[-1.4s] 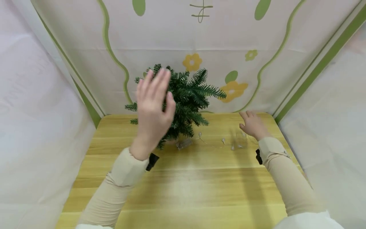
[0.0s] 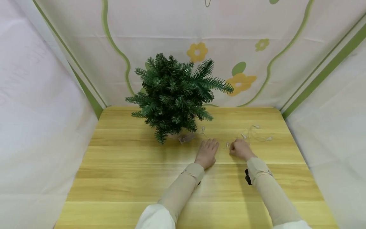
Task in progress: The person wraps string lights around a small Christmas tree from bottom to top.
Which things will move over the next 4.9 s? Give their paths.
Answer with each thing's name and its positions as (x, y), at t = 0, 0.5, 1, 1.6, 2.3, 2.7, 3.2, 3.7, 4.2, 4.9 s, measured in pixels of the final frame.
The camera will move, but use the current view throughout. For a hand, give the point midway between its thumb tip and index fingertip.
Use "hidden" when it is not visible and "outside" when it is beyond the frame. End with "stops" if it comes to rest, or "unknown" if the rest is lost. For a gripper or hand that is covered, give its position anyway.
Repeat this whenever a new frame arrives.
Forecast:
string lights with clear globe bulbs: (228, 145) (225, 151) (226, 149) (237, 140) (237, 140) (229, 136) (221, 135) (217, 129) (201, 124) (196, 107)
left hand: (217, 151) (222, 152) (219, 151) (213, 144) (236, 135) (230, 135) (211, 124) (191, 119) (153, 114) (130, 109)
right hand: (233, 152) (227, 154) (231, 153) (259, 141) (245, 130) (235, 133) (237, 142) (256, 139) (262, 129) (292, 97)

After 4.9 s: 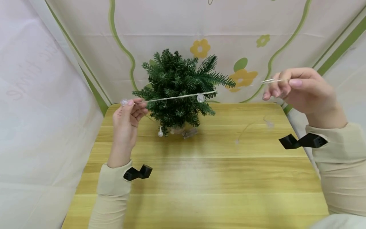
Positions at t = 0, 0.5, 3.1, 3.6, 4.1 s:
string lights with clear globe bulbs: (197, 95) (193, 82) (170, 35) (166, 39) (169, 43)
left hand: (136, 100) (127, 91) (124, 69) (122, 71) (123, 75)
right hand: (290, 90) (294, 58) unknown

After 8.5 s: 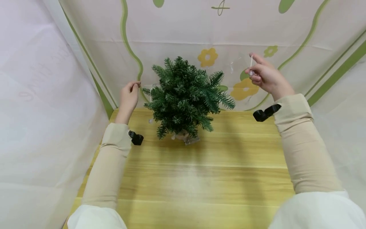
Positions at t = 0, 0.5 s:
string lights with clear globe bulbs: (223, 80) (234, 95)
left hand: (137, 82) (137, 98)
right hand: (252, 57) (253, 93)

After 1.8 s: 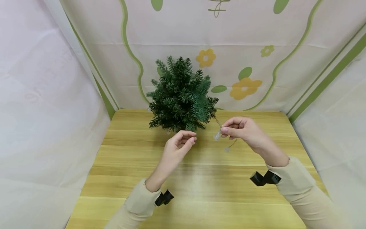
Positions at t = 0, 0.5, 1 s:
string lights with clear globe bulbs: (218, 125) (204, 135) (198, 130)
left hand: (196, 138) (200, 139) (189, 132)
right hand: (222, 130) (210, 136) (214, 146)

